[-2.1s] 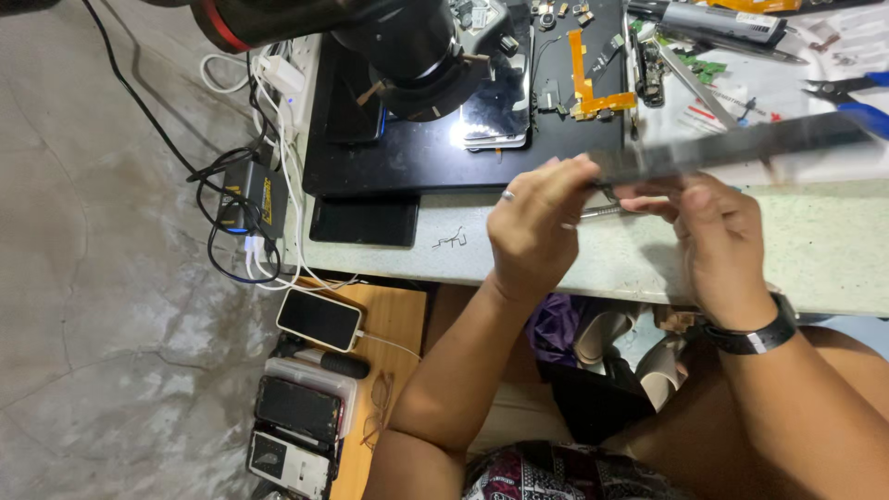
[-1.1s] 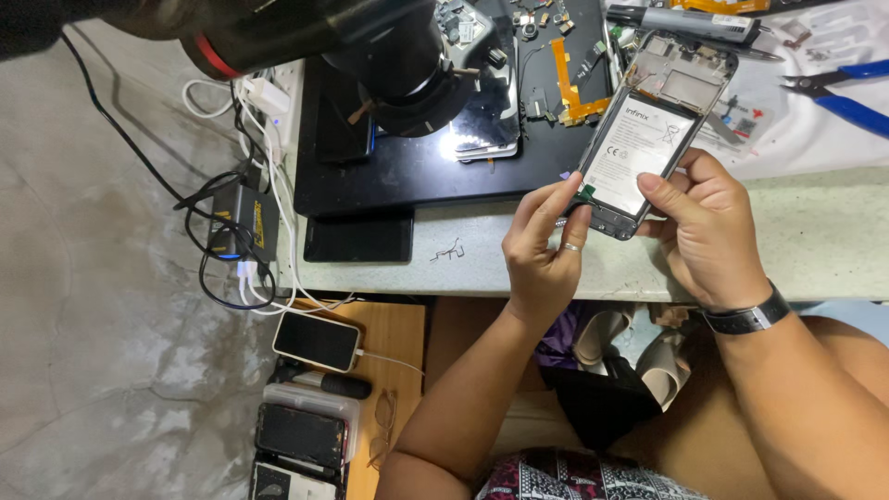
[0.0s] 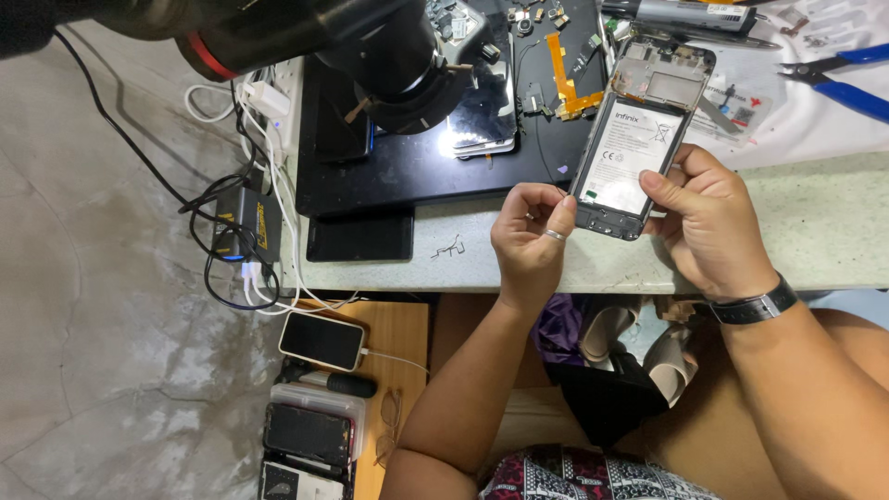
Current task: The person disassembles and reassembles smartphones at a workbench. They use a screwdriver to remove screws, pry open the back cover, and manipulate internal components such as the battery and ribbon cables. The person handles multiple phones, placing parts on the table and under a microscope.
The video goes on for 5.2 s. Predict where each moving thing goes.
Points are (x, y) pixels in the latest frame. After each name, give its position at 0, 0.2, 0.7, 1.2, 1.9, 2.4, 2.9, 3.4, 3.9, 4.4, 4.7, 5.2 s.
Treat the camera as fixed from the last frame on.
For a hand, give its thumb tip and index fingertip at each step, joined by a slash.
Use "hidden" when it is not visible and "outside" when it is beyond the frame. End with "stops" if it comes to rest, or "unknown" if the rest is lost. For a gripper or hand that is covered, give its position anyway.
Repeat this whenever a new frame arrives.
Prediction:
opened Infinix smartphone with white battery: (642, 139) (642, 139) (647, 137) (644, 136) (662, 152) (664, 159) (669, 171) (669, 164) (685, 164) (670, 154) stops
left hand: (569, 203)/(561, 205) (574, 202)/(565, 198) (574, 208)/(566, 189) (572, 206)/(566, 180) (573, 210)/(570, 181) (573, 211)/(572, 183) (563, 205)/(563, 174) (576, 225)/(565, 172) (593, 237)/(585, 194) (597, 212)/(593, 198) (591, 215)/(589, 212) (605, 211)/(600, 188)
right hand: (650, 173)/(645, 153) (650, 175)/(646, 152) (652, 177)/(650, 151) (662, 168)/(651, 158) (709, 147)/(714, 133) (718, 137)/(712, 131) (709, 135)/(715, 114) (722, 129)/(723, 100) (748, 122)/(749, 107) (657, 180)/(692, 94) stops

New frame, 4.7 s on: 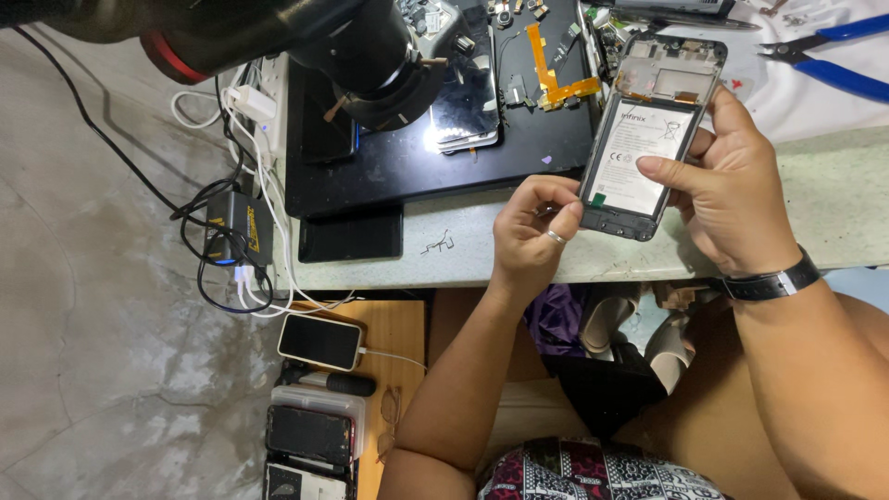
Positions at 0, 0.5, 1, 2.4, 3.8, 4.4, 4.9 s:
opened Infinix smartphone with white battery: (653, 136) (649, 138) (688, 166) (633, 223) (647, 224) stops
slim metal pry knife: hidden hidden hidden (556, 194) (565, 190) (567, 196) (484, 195)
left hand: (575, 205)/(573, 203) (589, 201)/(583, 178) (582, 208)/(578, 182) (581, 266)/(568, 247) (533, 210)/(518, 204) (515, 222)/(542, 186) (492, 205)/(493, 198)
right hand: (642, 161)/(673, 78) (641, 165)/(667, 78) (725, 161)/(729, 131) (621, 198)/(623, 187) (663, 227)/(663, 209) (625, 276)/(622, 204) (598, 271)/(598, 190)

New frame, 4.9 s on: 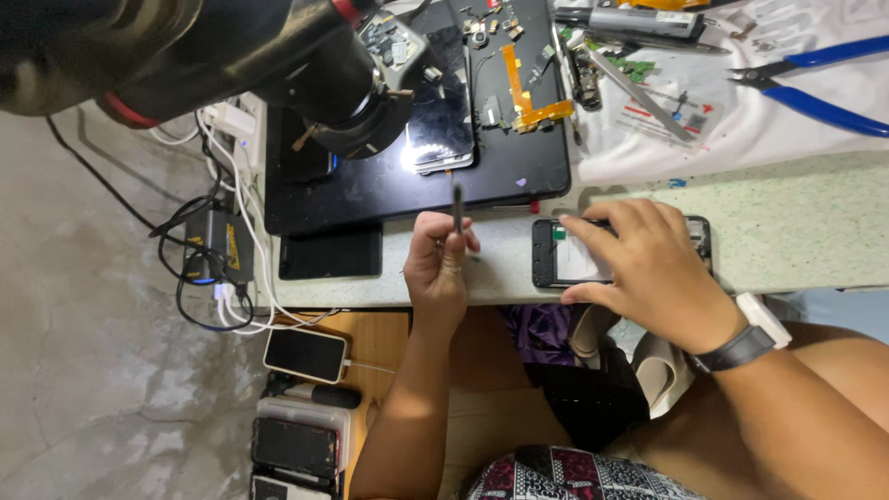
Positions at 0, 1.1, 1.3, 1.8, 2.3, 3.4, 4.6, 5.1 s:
opened Infinix smartphone with white battery: (617, 253) (600, 259) (600, 258) (597, 261) (608, 264) (640, 257) (626, 250) (629, 236)
slim metal pry knife: (457, 222) (513, 331) (518, 334) (523, 339) (466, 283) (464, 239) (447, 229) (447, 229)
precision screwdriver with red cap: (506, 208) (506, 208) (506, 208) (506, 208) (506, 208) (506, 208) (468, 264) (481, 232)
left hand: (463, 235)/(464, 226) (534, 309)/(536, 293) (538, 317)/(540, 298) (541, 322)/(543, 294) (458, 271)/(464, 261) (479, 243)/(472, 213) (474, 250)/(477, 230) (485, 235)/(439, 204)
right hand: (568, 299)/(566, 220) (572, 289)/(579, 219) (571, 289)/(580, 218) (570, 291)/(577, 220) (584, 294)/(578, 227) (519, 250)/(527, 224) (590, 290)/(575, 225) (593, 274)/(580, 221)

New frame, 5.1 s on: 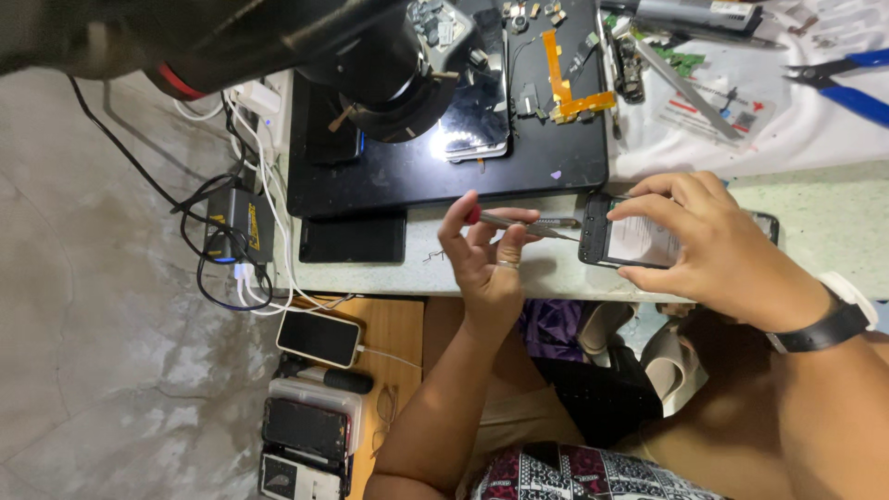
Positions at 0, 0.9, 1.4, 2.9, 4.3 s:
precision screwdriver with red cap: (517, 225) (516, 246) (521, 250) (553, 239) (534, 259)
left hand: (520, 229)/(475, 194) (530, 250)/(499, 226) (537, 253)/(509, 233) (579, 244)/(569, 220) (560, 259)/(544, 252)
right hand: (630, 273)/(620, 218) (613, 269)/(602, 227) stops

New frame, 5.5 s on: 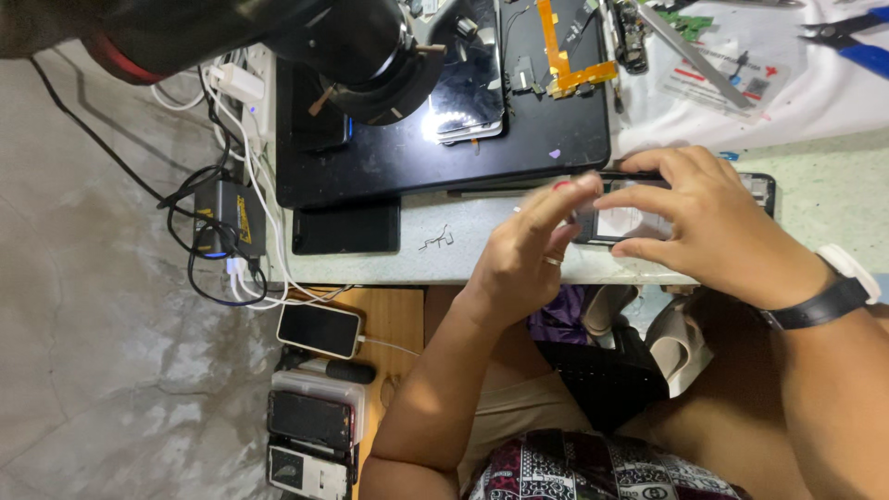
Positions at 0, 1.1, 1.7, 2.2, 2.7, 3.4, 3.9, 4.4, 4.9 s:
opened Infinix smartphone with white battery: (667, 210) (664, 209) (665, 211) (663, 210) (665, 210) (663, 210) (664, 211) (668, 222) (666, 230)
precision screwdriver with red cap: (565, 206) (526, 226) (523, 206) (531, 219) (508, 214) (520, 221) (524, 224) (517, 224) (514, 224)
left hand: (582, 226)/(581, 186) (562, 229)/(507, 207) (553, 206)/(499, 156) (564, 223)/(514, 189) (539, 214)/(480, 193) (549, 221)/(499, 200) (555, 226)/(510, 212) (548, 226)/(492, 216) (550, 226)/(497, 213)
right hand: (619, 251)/(608, 205) (621, 253)/(614, 211) (622, 255)/(615, 213) (619, 255)/(615, 213) (622, 258)/(625, 220) (621, 257)/(638, 225) (621, 255)/(636, 224) (626, 269)/(638, 237) (627, 279)/(639, 251)

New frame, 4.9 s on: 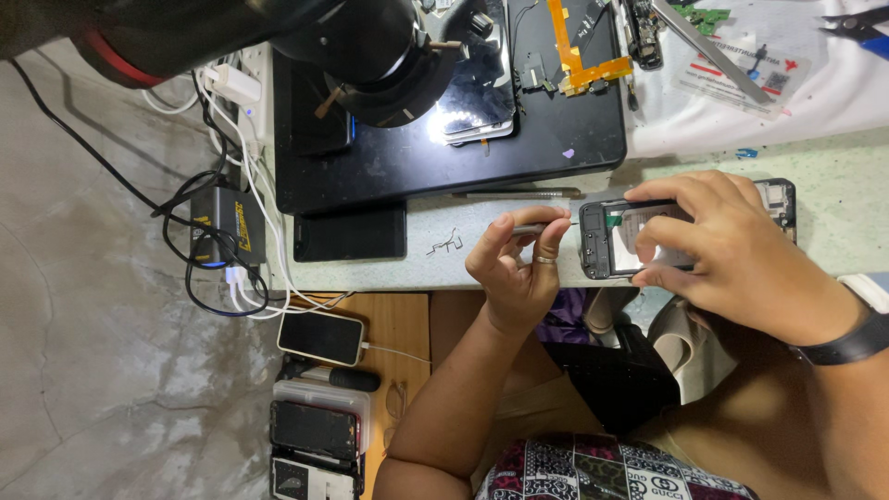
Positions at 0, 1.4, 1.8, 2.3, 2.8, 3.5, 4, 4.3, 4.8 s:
opened Infinix smartphone with white battery: (683, 231) (676, 232) (676, 232) (676, 232) (676, 232) (651, 245) stops
slim metal pry knife: (517, 193) (517, 193) (517, 193) (517, 193) (509, 204) (523, 262) (524, 255) (538, 292) (567, 310)
precision screwdriver with red cap: (531, 228) (496, 230) (565, 250) (750, 14) (735, 42) stops
left hand: (562, 227)/(511, 216) (518, 228)/(464, 227) (593, 262)/(536, 253) (557, 205)/(552, 201) (536, 215)/(546, 189) (525, 275)/(499, 264) (536, 249)/(532, 238) (556, 283)/(555, 266) (582, 314)/(582, 289)
right hand: (643, 281)/(654, 253) (633, 279)/(633, 242) (609, 236)/(580, 224) (773, 64)/(782, 43) (635, 286)/(605, 195) (618, 282)/(608, 198) (614, 278)/(623, 183) stops

